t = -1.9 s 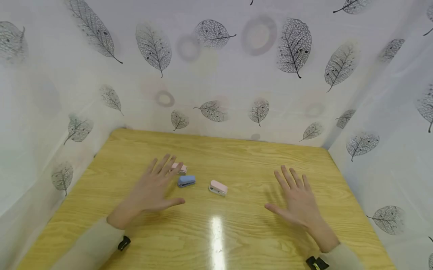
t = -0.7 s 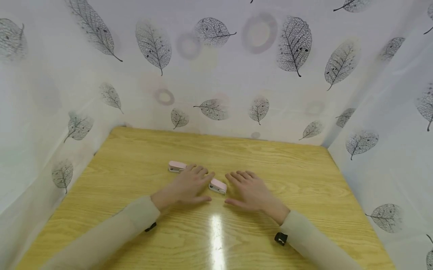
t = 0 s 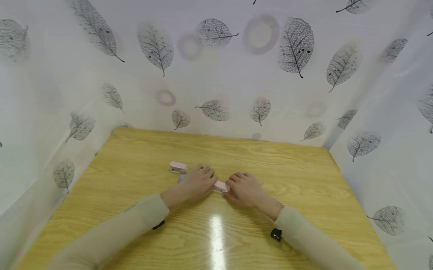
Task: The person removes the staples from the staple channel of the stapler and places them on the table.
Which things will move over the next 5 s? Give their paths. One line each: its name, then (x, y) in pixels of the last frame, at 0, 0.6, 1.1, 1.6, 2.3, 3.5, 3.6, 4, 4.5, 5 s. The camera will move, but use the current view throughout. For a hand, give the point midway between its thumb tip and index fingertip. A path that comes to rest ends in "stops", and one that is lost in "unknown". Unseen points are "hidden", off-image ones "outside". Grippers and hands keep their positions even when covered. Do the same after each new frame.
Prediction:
pink mini stapler: (221, 187) (238, 187) (255, 186) (262, 184) (261, 183) (261, 183) (260, 183) (261, 183) (266, 184) (268, 183)
left hand: (214, 185) (232, 186) (249, 185) (256, 185) stops
right hand: (225, 191) (244, 189) (261, 187) (267, 186) (261, 185) (260, 185) (261, 184) (262, 183) (270, 182) (278, 181)

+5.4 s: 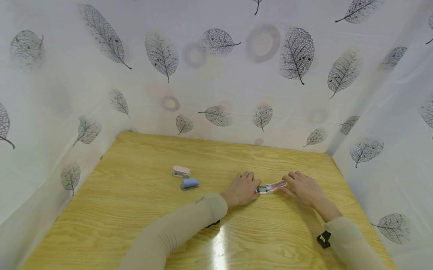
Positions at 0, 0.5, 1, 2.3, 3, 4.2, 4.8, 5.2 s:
silver strip of staples: (263, 189) (263, 189) (263, 189) (261, 190) (261, 190) (271, 209) stops
left hand: (259, 191) (259, 190) (259, 190) (258, 191) (259, 191) (259, 191) (250, 191) (226, 190)
right hand: (282, 185) (282, 181) (277, 182) (265, 189) (264, 189) (272, 209) (269, 204) (250, 193)

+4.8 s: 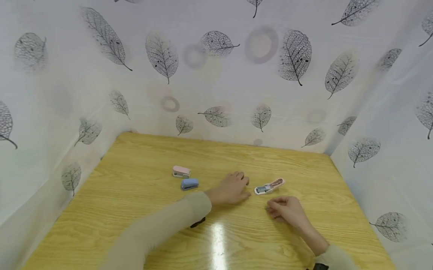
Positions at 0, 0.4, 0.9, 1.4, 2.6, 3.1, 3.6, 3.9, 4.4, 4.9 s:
blue mini stapler: (189, 184) (189, 184) (189, 184) (189, 184) (203, 188) (214, 189) (224, 187) stops
left hand: (249, 191) (225, 190) (195, 184) (183, 185) (196, 192) (208, 192) (217, 190) stops
right hand: (268, 204) (249, 193) (218, 186) (199, 184) (209, 189) (219, 190) (229, 189) (230, 188) (224, 189) (223, 189)

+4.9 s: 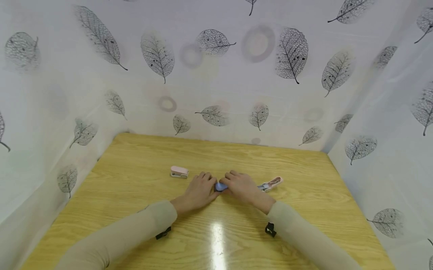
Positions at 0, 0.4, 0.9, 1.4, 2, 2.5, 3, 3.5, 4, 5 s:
blue mini stapler: (221, 187) (221, 186) (224, 185) (228, 185) (232, 182) (233, 181) (233, 181) (230, 183) (226, 184) (224, 185)
right hand: (221, 188) (221, 187) (226, 185) (233, 183) (241, 181) (242, 179) (241, 176) (236, 177) (227, 182) (225, 184)

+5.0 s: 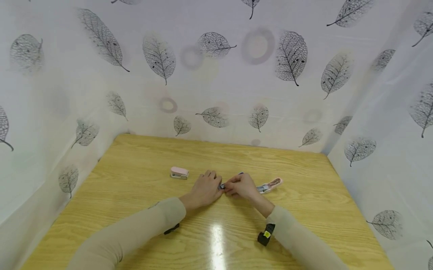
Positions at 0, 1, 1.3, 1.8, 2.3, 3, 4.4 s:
blue mini stapler: (224, 185) (233, 181) (233, 182) (238, 180) stops
pink mini stapler: (179, 173) (179, 173) (179, 173) (179, 173) (179, 173) (179, 173) (184, 187)
silver strip of staples: (223, 186) (230, 204) stops
left hand: (222, 187) (221, 189) (221, 190) (219, 189) (192, 182) (171, 171) (181, 191)
right hand: (225, 185) (232, 203) (232, 206) (229, 198) (205, 182) (184, 172) (190, 185)

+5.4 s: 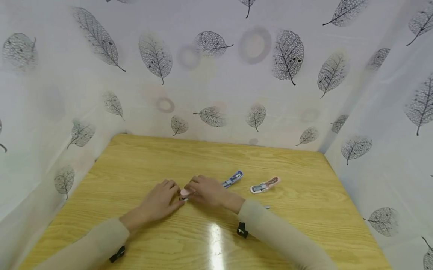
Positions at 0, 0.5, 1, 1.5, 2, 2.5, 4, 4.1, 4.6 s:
pink mini stapler: (185, 194) (186, 194) (186, 193) (190, 191) (193, 190) (195, 187) (191, 190) stops
right hand: (186, 194) (185, 194) (185, 193) (192, 188) (201, 184) (202, 180) (189, 191) stops

